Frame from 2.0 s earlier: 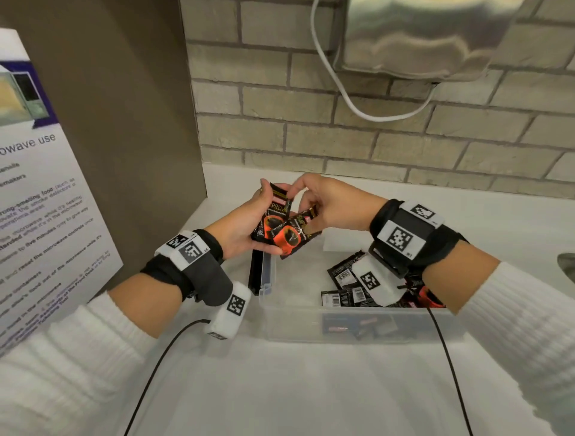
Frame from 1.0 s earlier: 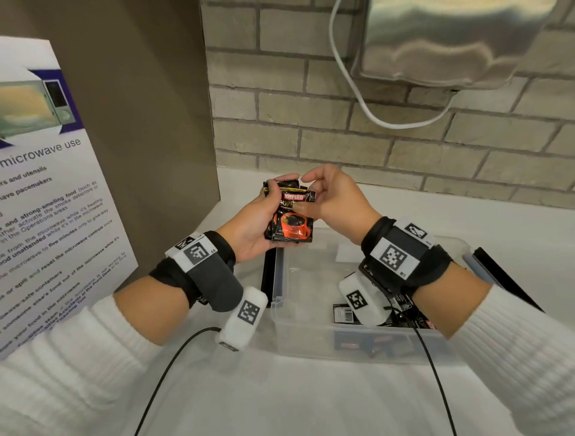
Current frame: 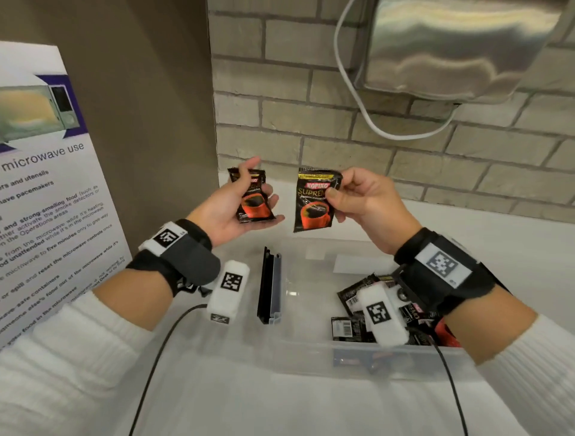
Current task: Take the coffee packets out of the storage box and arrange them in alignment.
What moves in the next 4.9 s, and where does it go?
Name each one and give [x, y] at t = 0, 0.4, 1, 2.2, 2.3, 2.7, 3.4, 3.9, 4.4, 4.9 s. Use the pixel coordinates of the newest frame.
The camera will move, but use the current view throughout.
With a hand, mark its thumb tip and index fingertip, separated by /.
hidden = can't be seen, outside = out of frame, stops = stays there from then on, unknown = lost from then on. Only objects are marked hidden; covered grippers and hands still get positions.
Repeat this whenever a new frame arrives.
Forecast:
small stack of black coffee packets: [252, 196] [286, 204] [284, 203] [310, 234] [313, 245] [299, 268] [302, 270] [307, 272] stops
left hand: [243, 162]/[259, 156] [261, 166]/[292, 162] [283, 168]/[304, 180] [304, 244]/[295, 215] [299, 251]/[285, 216] [293, 265]/[276, 235] [292, 265]/[277, 236] [291, 265]/[283, 236] stops
right hand: [321, 193]/[333, 193] [293, 195]/[296, 173] [273, 217]/[287, 162] [308, 215]/[304, 210] [314, 226]/[309, 223] [298, 253]/[291, 248] [301, 255]/[304, 248] [390, 323]/[378, 291] [415, 333]/[414, 307] [450, 346]/[411, 306]

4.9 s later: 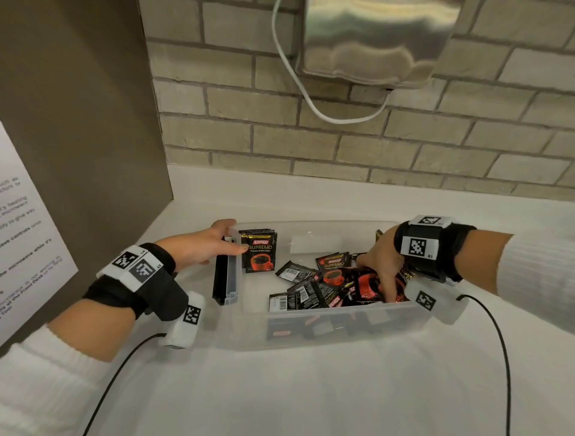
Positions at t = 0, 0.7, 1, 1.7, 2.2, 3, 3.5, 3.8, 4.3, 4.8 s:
bunch of black and orange coffee packets: [368, 284] [330, 177] [277, 197] [262, 224] [238, 184] [210, 155] [238, 167] [272, 171] [263, 179] [243, 219]
left hand: [248, 246]/[236, 221] [281, 171]/[276, 168] [259, 181]/[268, 177] [252, 211]/[252, 207] [215, 173]/[214, 164] [186, 145]/[181, 143] [218, 152]/[217, 148] [253, 174]/[252, 159] [243, 174]/[213, 155] [240, 224]/[250, 200]
right hand: [391, 303]/[360, 275] [335, 193]/[324, 182] [273, 208]/[264, 196] [283, 198]/[273, 208] [292, 198]/[296, 201] [289, 189]/[295, 175] [258, 193]/[260, 186] [287, 175]/[288, 170] [291, 197]/[292, 179] [262, 216]/[252, 207]

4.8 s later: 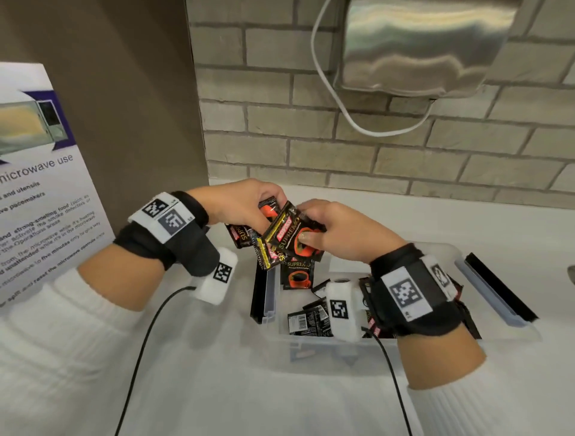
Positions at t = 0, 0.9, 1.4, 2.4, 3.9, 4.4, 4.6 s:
bunch of black and orange coffee packets: [280, 234] [303, 212] [294, 190] [308, 206] [283, 166] [278, 231] [273, 256]
left hand: [277, 239]/[287, 216] [295, 192]/[299, 192] [264, 162]/[256, 167] [262, 169]/[256, 165] [259, 182]/[257, 168] [283, 202]/[299, 205] [282, 233]/[292, 230]
right hand: [299, 232]/[289, 222] [322, 213]/[315, 198] [303, 210]/[307, 200] [312, 214]/[317, 201] [277, 168]/[281, 153] [270, 226]/[277, 209] [267, 256]/[297, 219]

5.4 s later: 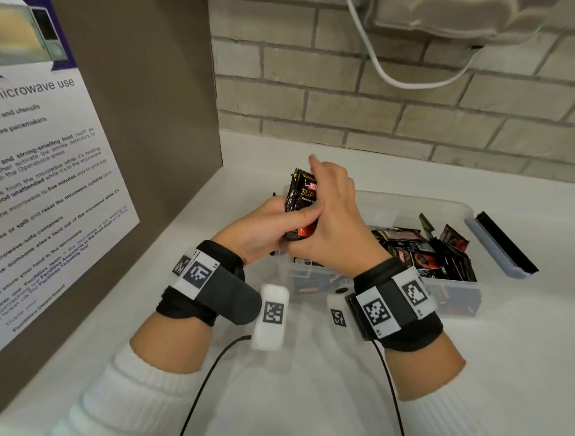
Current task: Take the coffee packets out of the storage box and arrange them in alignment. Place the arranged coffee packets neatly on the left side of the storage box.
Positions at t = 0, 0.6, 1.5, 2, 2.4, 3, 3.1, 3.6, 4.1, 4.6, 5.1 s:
bunch of black and orange coffee packets: [301, 203] [314, 199] [308, 215] [298, 219] [299, 220] [304, 221] [304, 221] [304, 221] [304, 221] [304, 221] hidden
handful of black barcoded coffee packets: hidden hidden hidden hidden hidden hidden hidden [345, 260] [350, 257] [370, 201] [355, 182]
left hand: [323, 203]/[333, 209] [308, 198]/[307, 181] [299, 222]/[287, 189] [299, 222]/[290, 191] [299, 221]/[289, 190] [298, 220]/[293, 191] [299, 218]/[297, 192] [298, 213]/[295, 191] [299, 214]/[295, 189] [301, 203]/[297, 183] [290, 180]/[302, 167]
right hand: [282, 239]/[306, 160] [302, 203]/[350, 146] [325, 190]/[326, 194] [311, 236]/[305, 234] [303, 228]/[303, 227] [341, 245]/[354, 213] [338, 248]/[349, 215] [334, 267]/[347, 265] [358, 273]/[343, 278] [380, 206]/[371, 198] [361, 191]/[349, 174]

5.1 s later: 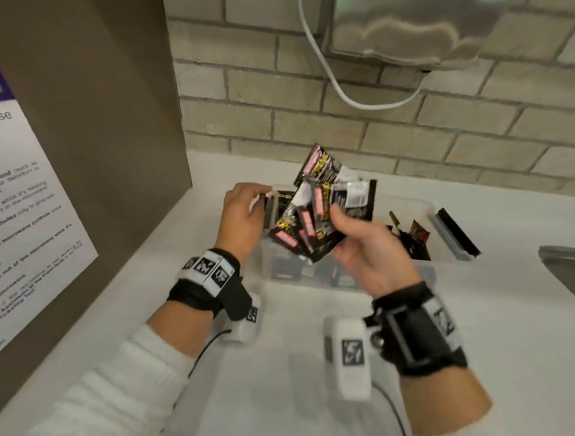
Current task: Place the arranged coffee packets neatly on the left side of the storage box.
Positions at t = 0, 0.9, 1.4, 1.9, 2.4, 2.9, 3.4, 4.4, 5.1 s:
handful of black barcoded coffee packets: [322, 205] [257, 226] [280, 210] [279, 200] [261, 183] [281, 197] [274, 186] [318, 188] [318, 196]
left hand: [259, 202]/[270, 189] [255, 214]/[269, 210] [270, 200]/[287, 197] [275, 203]/[278, 192] [270, 192]/[263, 172] [290, 212]/[288, 190] [263, 178]/[269, 171] [316, 201]/[310, 183] [305, 198]/[307, 184]
right hand: [328, 214]/[316, 197] [267, 223]/[262, 222] [294, 205]/[310, 203] [332, 193]/[331, 183] [324, 206]/[315, 204] [313, 213]/[302, 214] [323, 214]/[315, 211] [337, 205]/[337, 188] [351, 210]/[339, 204]

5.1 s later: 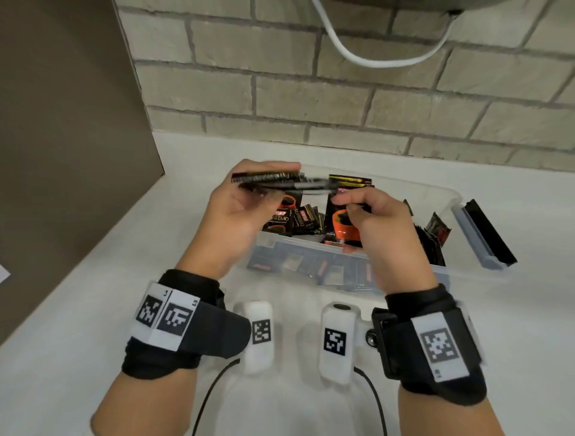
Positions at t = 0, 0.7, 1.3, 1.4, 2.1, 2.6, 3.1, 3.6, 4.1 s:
handful of black barcoded coffee packets: [305, 189] [300, 211] [301, 193] [301, 191] [299, 180] [344, 186] [284, 226] [310, 202] [302, 188]
left hand: [286, 191]/[287, 173] [305, 221]/[312, 195] [289, 183]/[304, 176] [291, 185]/[303, 176] [282, 177]/[295, 170] [269, 176]/[256, 162] [280, 202]/[270, 210] [245, 182]/[250, 168] [296, 184]/[307, 173]
right hand: [351, 206]/[334, 199] [322, 195]/[307, 198] [325, 195]/[330, 166] [323, 202]/[328, 174] [322, 197]/[317, 173] [339, 193]/[343, 178] [314, 230]/[293, 215] [318, 191]/[307, 196] [320, 180]/[316, 190]

